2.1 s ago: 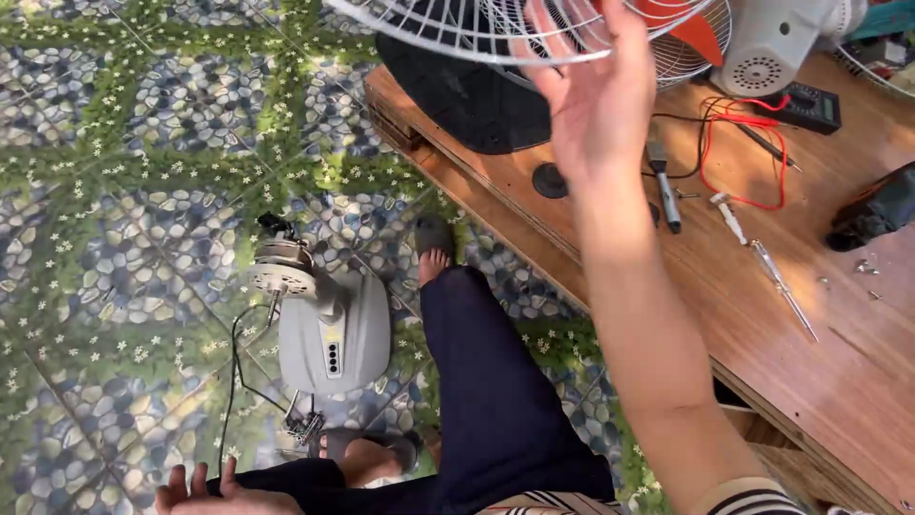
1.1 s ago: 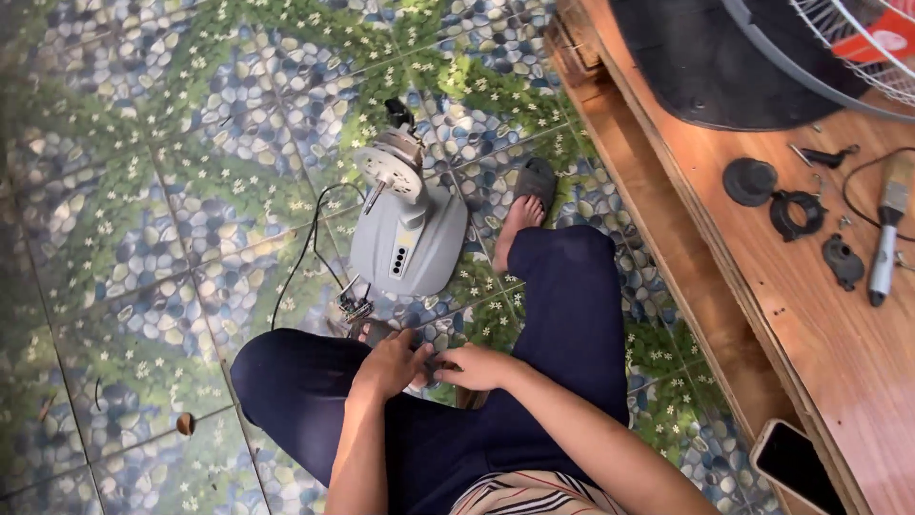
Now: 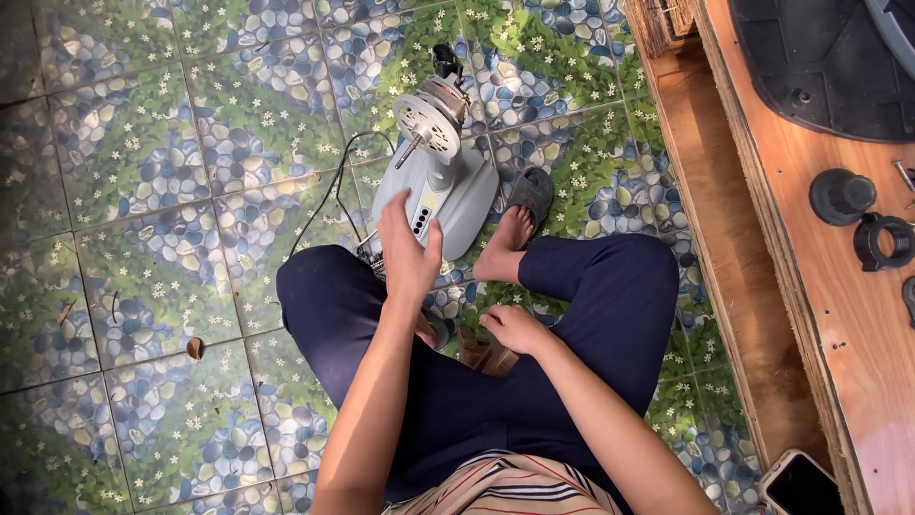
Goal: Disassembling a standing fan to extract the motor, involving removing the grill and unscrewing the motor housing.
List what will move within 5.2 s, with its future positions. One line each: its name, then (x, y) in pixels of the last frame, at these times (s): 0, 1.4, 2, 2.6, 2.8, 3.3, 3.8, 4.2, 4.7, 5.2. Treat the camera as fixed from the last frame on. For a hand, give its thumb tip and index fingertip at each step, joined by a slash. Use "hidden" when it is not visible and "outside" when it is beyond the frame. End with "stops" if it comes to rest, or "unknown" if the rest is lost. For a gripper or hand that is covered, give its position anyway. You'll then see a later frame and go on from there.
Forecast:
gray fan body with motor: (437, 169) (431, 174) (441, 185) (440, 181) (441, 185) (438, 187) (438, 191) (427, 182) stops
left hand: (435, 224)/(410, 187) (451, 177)/(381, 122) (433, 206)/(400, 157) (449, 210)/(392, 145) (447, 209)/(394, 148) (448, 202)/(392, 149) (437, 223)/(395, 150) (417, 178)/(390, 168) stops
right hand: (486, 313)/(489, 321) (478, 329)/(483, 333) (496, 258)/(495, 251) (450, 209)/(454, 125) (447, 210)/(453, 128) (449, 206)/(456, 135) (443, 187)/(460, 153) (431, 166)/(436, 171) (423, 168)/(429, 174) (423, 172)/(428, 171)

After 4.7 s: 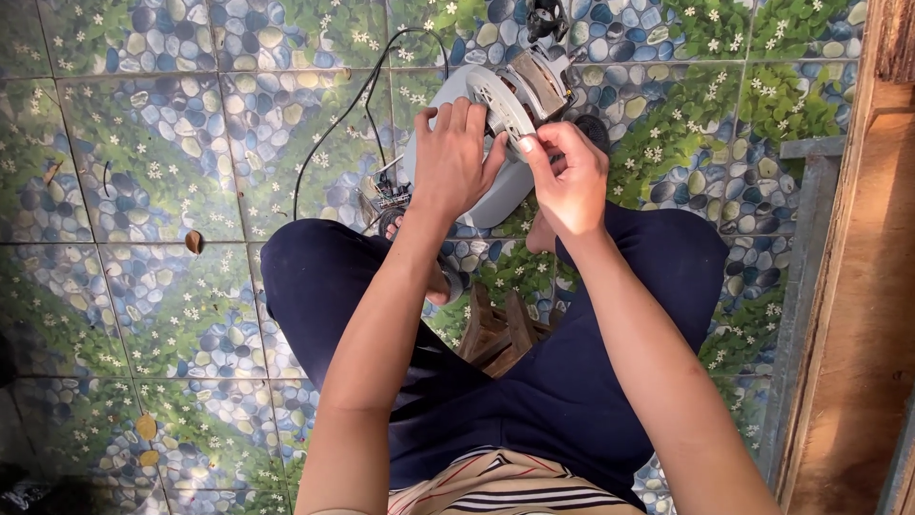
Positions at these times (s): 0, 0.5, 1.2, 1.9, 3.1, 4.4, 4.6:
gray fan body with motor: (497, 122) (500, 122) (494, 120) (482, 126) (458, 133) (531, 122) (525, 127)
left hand: (506, 134)/(479, 117) (503, 131)/(483, 114) (347, 187)/(474, 136) (470, 162)/(457, 166) (465, 159)/(459, 171) (425, 148)/(423, 165) (419, 148)/(417, 162)
right hand: (527, 136)/(532, 144) (525, 142)/(533, 142) (542, 136)/(548, 137) (511, 133)/(528, 100) (514, 112)/(528, 105) (510, 167)/(507, 169) (502, 173)/(498, 173)

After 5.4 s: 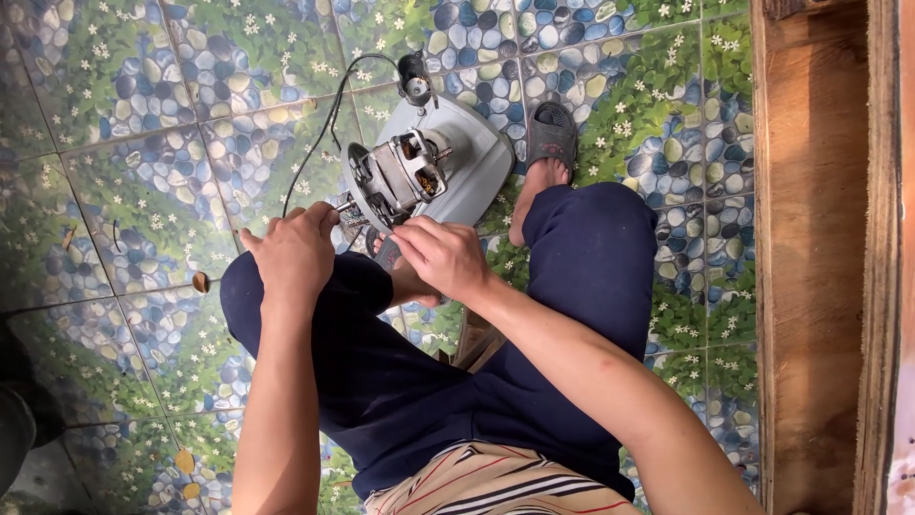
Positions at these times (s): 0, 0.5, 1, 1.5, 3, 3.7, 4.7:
gray fan body with motor: (420, 166) (428, 169) (417, 170) (416, 165) (447, 173) (437, 173) (444, 171)
left hand: (332, 212)/(327, 222) (331, 212)/(327, 220) (367, 209)/(357, 221) (432, 191)/(433, 204) (404, 151)/(408, 126) (410, 192)/(410, 209) (256, 292)/(272, 276)
right hand: (398, 232)/(394, 231) (397, 239)/(394, 237) (420, 221)/(432, 221) (500, 152)/(504, 142) (505, 177)/(512, 162) (498, 217)/(506, 205) (431, 164)/(468, 121)

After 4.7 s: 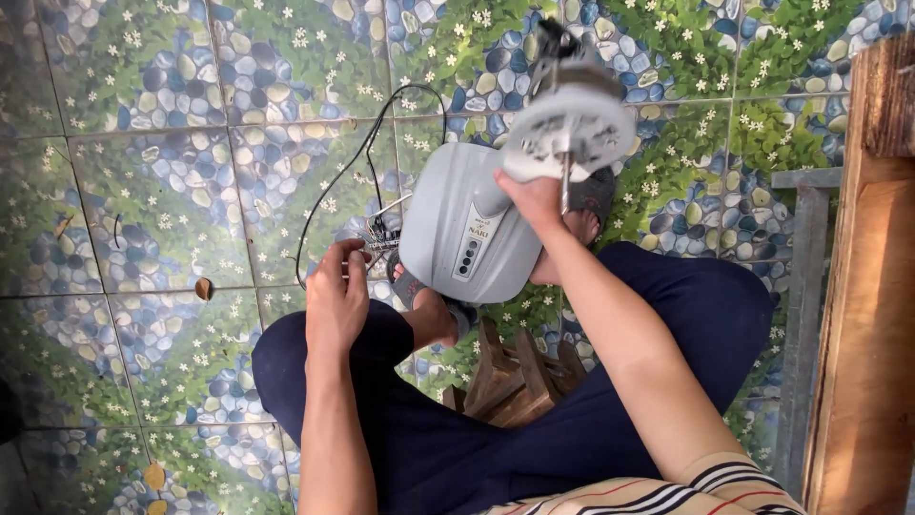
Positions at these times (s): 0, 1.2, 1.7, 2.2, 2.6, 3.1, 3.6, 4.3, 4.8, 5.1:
gray fan body with motor: (512, 183) (822, 429) (711, 363) (460, 462) (510, 487) (497, 441) (511, 476) (522, 478) outside outside
left hand: (355, 256)/(365, 246) (873, 395)/outside unknown
right hand: (491, 180)/(528, 148) outside outside (621, 433)/(587, 401) outside outside outside outside outside outside

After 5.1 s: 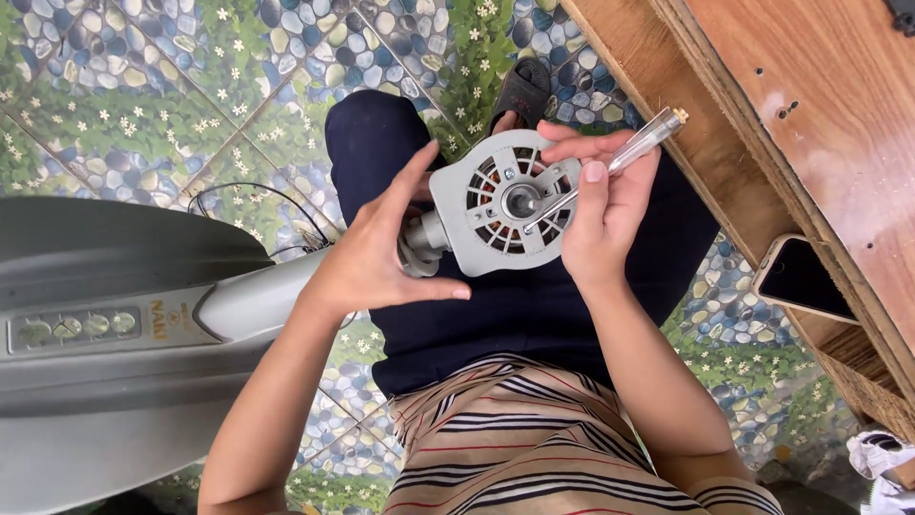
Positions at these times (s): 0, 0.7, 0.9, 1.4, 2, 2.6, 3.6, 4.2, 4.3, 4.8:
clear-handled screwdriver: (608, 169) (600, 167) (594, 168) (608, 162) (619, 203) (581, 199) (541, 216) (537, 218) (537, 217) (553, 215)
left hand: (466, 300)/(429, 147) (488, 283)/(461, 172) (493, 316)/(461, 193) (490, 297)/(460, 181) (485, 278)/(450, 160) (482, 280)/(443, 166) (484, 272)/(440, 166) (482, 272)/(439, 166) (483, 269)/(438, 167) (484, 263)/(436, 168)
right hand: (595, 165)/(594, 148) (601, 161)/(596, 153) (599, 163)/(592, 155) (578, 180)/(598, 160) (626, 229)/(671, 202) (563, 227)/(591, 199) (621, 234)/(626, 245) (611, 208)/(620, 219) (614, 213)/(620, 225) (570, 232)/(616, 237)

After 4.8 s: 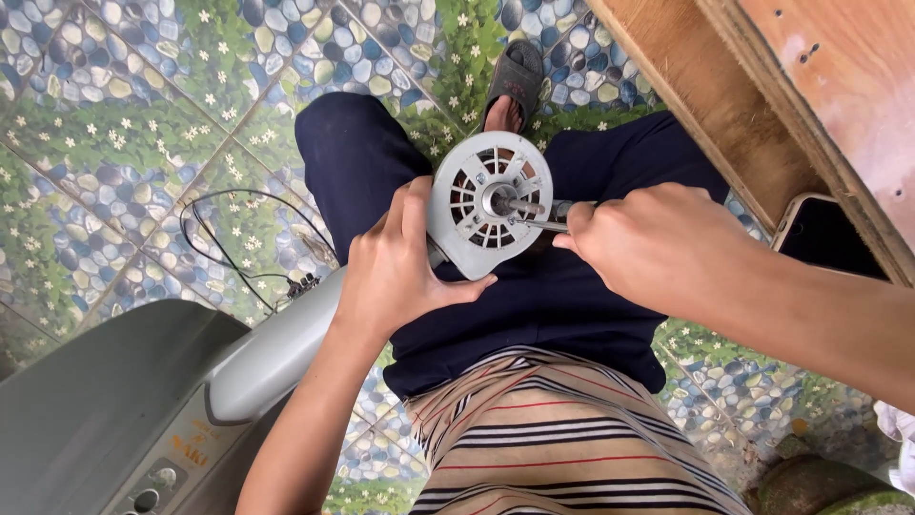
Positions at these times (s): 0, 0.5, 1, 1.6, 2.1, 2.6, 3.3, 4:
clear-handled screwdriver: (555, 226) (588, 212) (569, 222) (540, 192) (520, 180) (529, 161) (515, 191) (490, 197)
left hand: (484, 273)/(427, 181) (491, 273)/(421, 182) (490, 263)/(417, 179) (482, 265)/(417, 169) (460, 257)/(400, 156) (468, 255)/(417, 130) (479, 264)/(443, 139) (473, 253)/(424, 89)
right hand: (570, 235)/(617, 237) (552, 196)/(586, 204) (706, 213)/(605, 260) (646, 108)/(612, 192) (626, 101)/(606, 188) (629, 72)/(569, 159) (624, 116)/(585, 172) (611, 200)/(569, 204)

